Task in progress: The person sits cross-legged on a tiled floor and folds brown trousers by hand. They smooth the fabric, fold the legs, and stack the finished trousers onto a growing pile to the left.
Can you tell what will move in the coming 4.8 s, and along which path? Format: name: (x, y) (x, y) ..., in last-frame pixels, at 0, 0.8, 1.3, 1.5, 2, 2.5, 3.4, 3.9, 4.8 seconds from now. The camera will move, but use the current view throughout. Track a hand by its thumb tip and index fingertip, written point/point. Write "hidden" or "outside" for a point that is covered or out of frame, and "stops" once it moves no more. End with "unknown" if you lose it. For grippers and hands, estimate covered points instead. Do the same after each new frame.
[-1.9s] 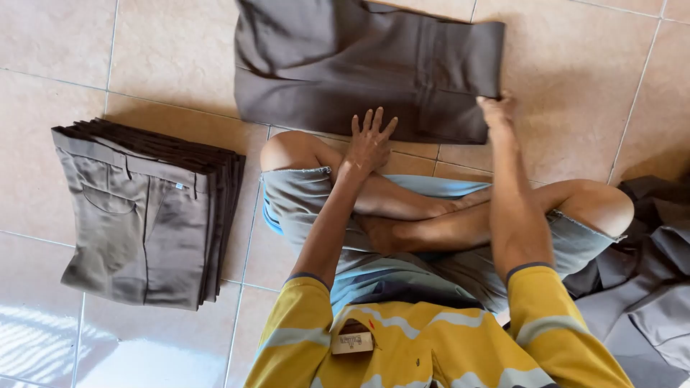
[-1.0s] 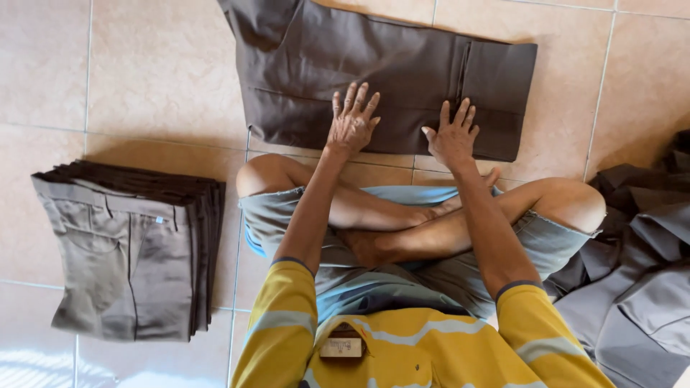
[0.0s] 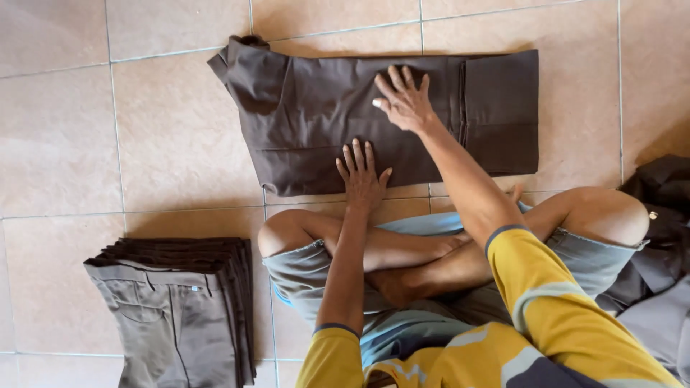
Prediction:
brown trousers: (372, 116) (371, 124) (366, 121) (367, 122) (343, 124) (342, 119) (380, 109) (367, 124) (373, 114)
left hand: (390, 168)/(367, 143) (388, 172)/(364, 145) (473, 152)/(448, 145) (462, 148)/(456, 145) (332, 166)/(320, 165) (339, 161)/(331, 157) (297, 161)/(300, 168) (271, 165)/(238, 172) (381, 144)/(370, 144)
right hand: (375, 103)/(375, 73) (443, 142)/(455, 116) (476, 137)/(487, 129) (490, 132)/(498, 130) (478, 126)/(486, 133) (455, 118)/(465, 117) (453, 144)/(479, 123) (455, 142)/(481, 120) (472, 125)/(485, 102)

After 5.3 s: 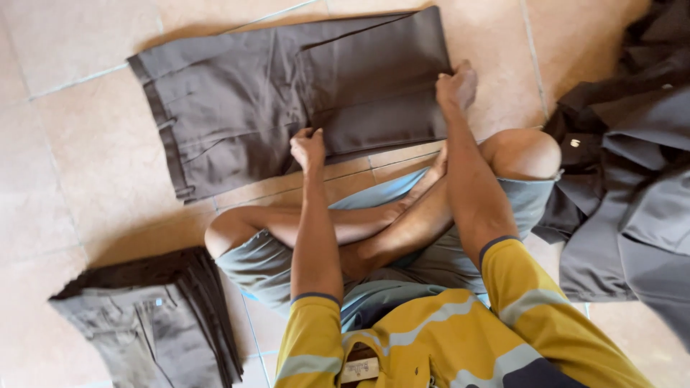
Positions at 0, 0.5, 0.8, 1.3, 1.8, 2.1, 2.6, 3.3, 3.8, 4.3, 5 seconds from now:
brown trousers: (296, 99) (304, 100) (304, 102) (303, 104) (321, 102) (313, 109) (271, 113) (316, 104) (313, 110) (305, 114) (283, 119)
left hand: (319, 129)/(313, 130) (318, 128)/(311, 127) (316, 132)/(313, 131) (318, 134)/(293, 118) (350, 140)/(338, 125) (351, 155)/(351, 149) (333, 160)/(345, 159) (268, 148)/(253, 154) (257, 154)/(251, 161) (264, 154)/(229, 172) (281, 123)/(258, 100)
right hand: (444, 74)/(453, 72) (440, 75)/(462, 73) (438, 75)/(460, 72) (438, 77)/(452, 76) (473, 54)/(486, 52) (394, 30)/(415, 28) (331, 109)/(350, 111) (397, 96)/(402, 103) (379, 108)/(392, 110) (344, 129)/(351, 102) (281, 70)/(263, 81)

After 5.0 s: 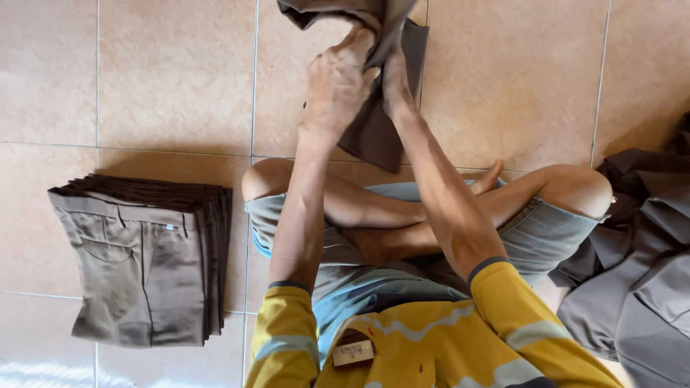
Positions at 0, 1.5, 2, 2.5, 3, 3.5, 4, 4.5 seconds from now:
brown trousers: (377, 70) (384, 71) (382, 73) (395, 79) (399, 87) (393, 76) (391, 74) (381, 78)
left hand: (379, 72)/(371, 40) (391, 137)/(384, 109) (316, 117)/(290, 108) (339, 142)/(330, 143) (364, 156)/(355, 161) (303, 54)/(304, 65) (323, 84)/(306, 88) (315, 125)/(299, 106)
right hand: (396, 22)/(367, 29) (438, 105)/(462, 97) (438, 126)/(442, 129) (475, 107)/(488, 80) (399, 137)/(402, 121) (393, 161)/(375, 153) (389, 167)/(375, 158) (401, 149)/(401, 147)

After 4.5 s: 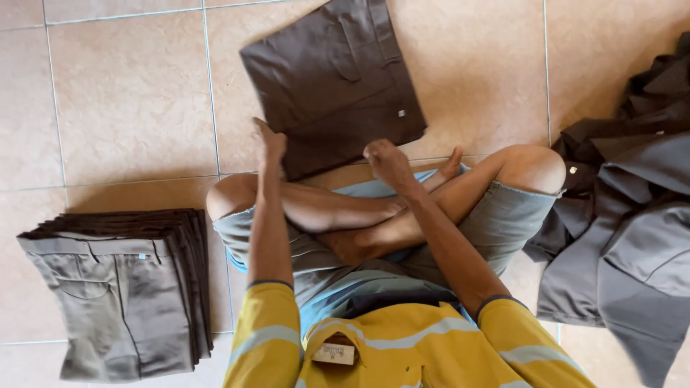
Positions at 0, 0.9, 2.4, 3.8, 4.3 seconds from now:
brown trousers: (336, 86) (323, 90) (335, 89) (336, 105) (337, 104)
left hand: (282, 139)/(263, 122) (333, 150)/(301, 116) (302, 107)/(275, 90) (292, 106)/(250, 102) (296, 113)/(265, 108)
right hand: (365, 152)/(364, 150) (359, 125)/(374, 99) (362, 117)/(380, 90) (395, 95)/(422, 89) (387, 99)/(401, 106)

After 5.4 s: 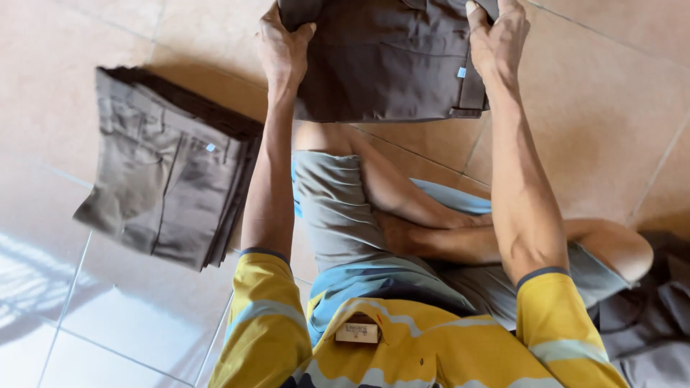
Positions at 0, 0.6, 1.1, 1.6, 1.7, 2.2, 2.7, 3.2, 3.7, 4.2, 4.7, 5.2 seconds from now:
brown trousers: (388, 54) (140, 143) (147, 184) (160, 180) (159, 180) (154, 184) (160, 175) stops
brown trousers: (655, 350) (655, 350) (655, 350) (655, 350) (655, 350) (655, 350) (655, 350) (655, 350) (655, 350) (655, 350) (681, 370) outside
left hand: (313, 27)/(297, 20) (51, 173)/(34, 170) (139, 238)/(133, 243) (142, 242)/(147, 250) (144, 243)/(154, 247) (150, 234)/(127, 262) (186, 111)/(135, 122) outside outside outside outside outside
right hand: (478, 5)/outside (174, 23)/(190, 22) (175, 125)/(176, 98) (205, 116)/(201, 99) (207, 115)/(196, 98) (188, 120)/(187, 82) (320, 25)/outside (613, 63)/(674, 44) outside outside (643, 341)/(684, 378) (639, 335)/(651, 367)

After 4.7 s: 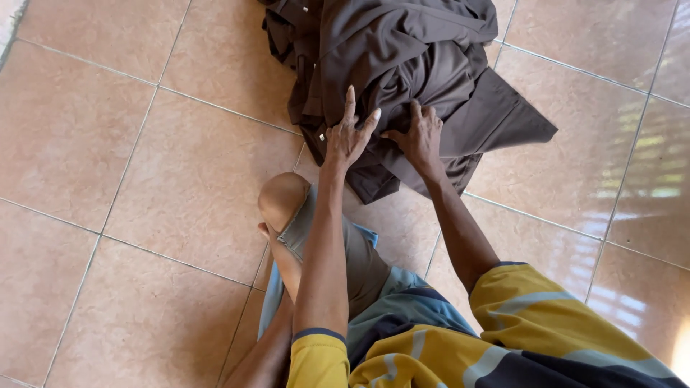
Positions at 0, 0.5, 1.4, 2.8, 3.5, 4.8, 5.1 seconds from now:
brown trousers: (420, 75) (407, 75) (356, 63) (179, 287) (185, 284) (224, 262) (228, 260)
left hand: (377, 112)/(350, 87) (377, 97)/(334, 96) (288, 107)/(283, 76) (214, 333)/(158, 379) (213, 353)/(207, 344) (233, 289)/(218, 287) (239, 294)/(228, 289)
right hand: (384, 136)/(413, 101) (366, 166)/(394, 155) (346, 108)/(375, 59) (176, 258)/(170, 206) (121, 329)/(97, 326) (225, 311)/(232, 306) (197, 266)/(174, 249)

